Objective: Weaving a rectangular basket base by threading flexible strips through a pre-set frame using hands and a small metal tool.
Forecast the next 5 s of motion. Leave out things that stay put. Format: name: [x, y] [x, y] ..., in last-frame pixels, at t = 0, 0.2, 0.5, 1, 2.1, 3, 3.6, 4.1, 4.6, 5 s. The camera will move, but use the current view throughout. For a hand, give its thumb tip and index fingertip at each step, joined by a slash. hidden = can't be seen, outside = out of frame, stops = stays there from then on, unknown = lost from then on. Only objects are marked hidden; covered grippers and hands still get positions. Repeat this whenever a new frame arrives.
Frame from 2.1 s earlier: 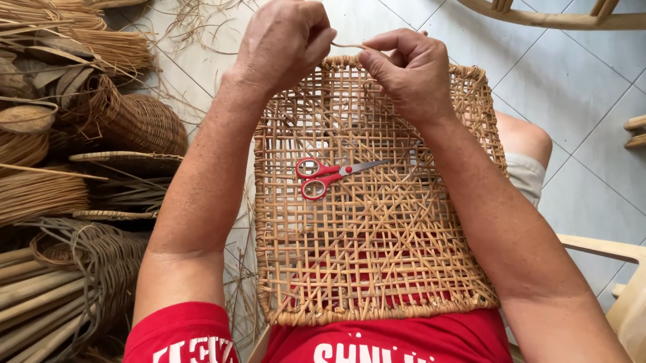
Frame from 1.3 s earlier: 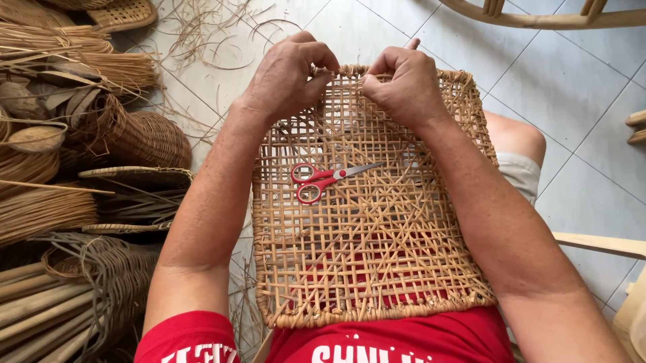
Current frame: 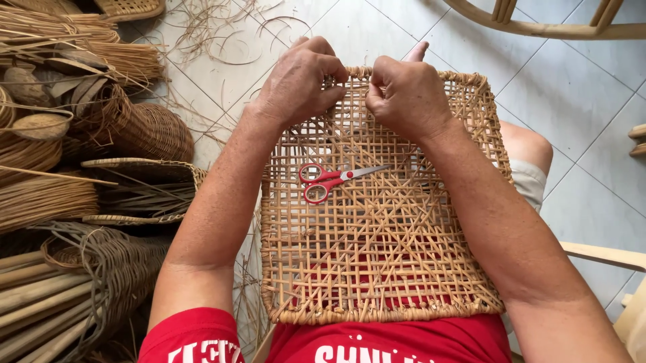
red-handled scissors: [337, 179] [337, 179] [337, 179] [337, 179] [337, 179] [332, 188] [320, 96] hidden hidden hidden
left hand: [347, 94]/[346, 79] [351, 94]/[351, 79] [350, 94]/[351, 78] [349, 92]/[346, 84] [359, 78]/[363, 59] [336, 192]/[330, 185] [302, 107]/[306, 99] [313, 103]/[316, 105] [315, 100]/[315, 105] [320, 100]/[320, 107]

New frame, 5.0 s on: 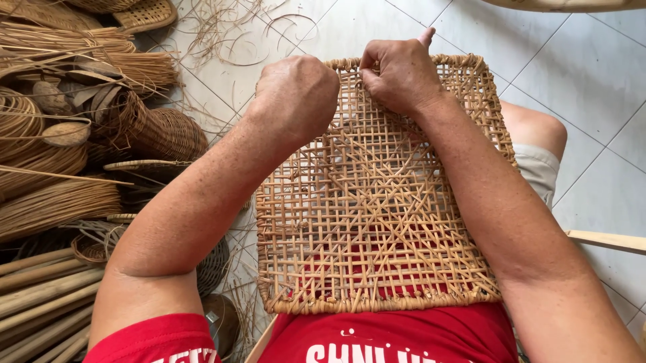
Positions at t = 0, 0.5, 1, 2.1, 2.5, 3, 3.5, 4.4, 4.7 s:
left hand: [310, 93]/[311, 100] [315, 100]/[315, 96] [312, 99]/[310, 97] [312, 108]/[309, 109] [305, 104]/[309, 104] [310, 92]/[313, 97] [326, 100]/[319, 100] [317, 113]/[318, 105] [314, 106]/[316, 106]

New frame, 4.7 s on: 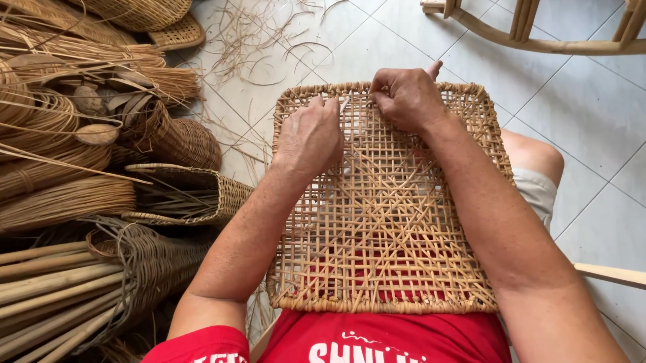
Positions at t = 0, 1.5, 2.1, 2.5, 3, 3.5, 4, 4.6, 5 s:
red-handled scissors: [342, 106] [326, 113] [336, 115] [332, 109] [327, 100] [321, 90] [330, 103] [339, 116] [338, 117]
left hand: [329, 120]/[330, 120] [319, 123]/[317, 117] [314, 117]/[322, 127] [321, 109]/[328, 112] [318, 95]/[313, 100] [332, 82]/[317, 96] [335, 116]/[334, 116] [332, 128]/[334, 107] [330, 131]/[333, 111]

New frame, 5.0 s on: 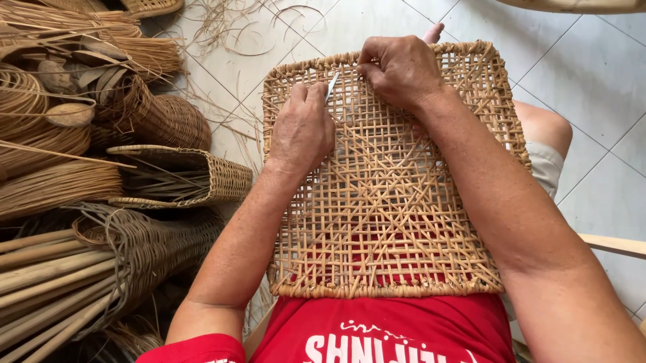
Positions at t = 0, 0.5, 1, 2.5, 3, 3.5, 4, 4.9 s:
red-handled scissors: [329, 91] [329, 92] [331, 90] [331, 91] [330, 92] [326, 88] [326, 72] [344, 56]
left hand: [321, 108]/[323, 84] [321, 109]/[323, 86] [322, 107]/[324, 84] [322, 112]/[323, 85] [323, 112]/[323, 85] [323, 101]/[323, 81] [337, 78]/[323, 57] [338, 53]/[333, 61]
right hand: [359, 65]/[361, 71] [361, 63]/[362, 71] [369, 62]/[368, 68] [367, 65]/[366, 70] [367, 65]/[370, 71] [368, 60]/[361, 61] [379, 61]/[376, 64] [373, 56]/[373, 65]

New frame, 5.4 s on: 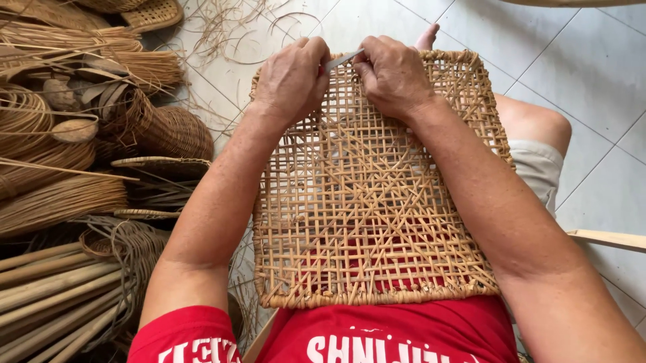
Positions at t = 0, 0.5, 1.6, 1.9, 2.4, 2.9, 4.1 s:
red-handled scissors: [331, 66] [307, 88] hidden hidden [329, 115] [326, 111] [326, 132]
left hand: [330, 69]/[320, 63] [302, 88]/[299, 87] [310, 84]/[304, 94] [310, 93]/[307, 96] [347, 134]/[326, 91] [330, 147]/[322, 128] [320, 174]/[325, 134]

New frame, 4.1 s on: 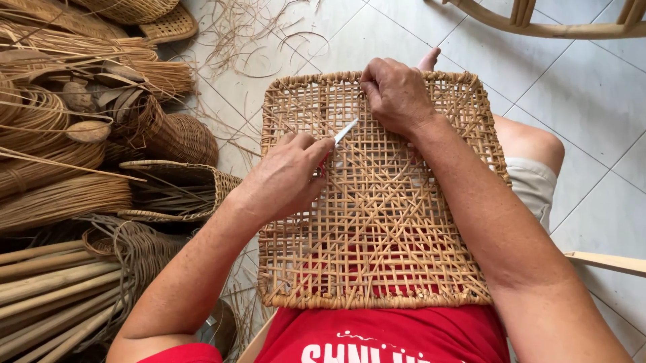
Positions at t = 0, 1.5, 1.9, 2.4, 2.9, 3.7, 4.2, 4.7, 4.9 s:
red-handled scissors: [333, 142] hidden [335, 101] stops
left hand: [325, 181]/[331, 144] [350, 123]/[328, 119] [340, 141]/[334, 104] stops
right hand: [367, 78]/[366, 88] [366, 79]/[365, 88] [366, 79]/[366, 88] [367, 80]/[367, 88] [371, 82]/[368, 89] [367, 82]/[366, 88] [368, 82]/[367, 86] [341, 92]/[347, 87] [341, 91]/[345, 89]

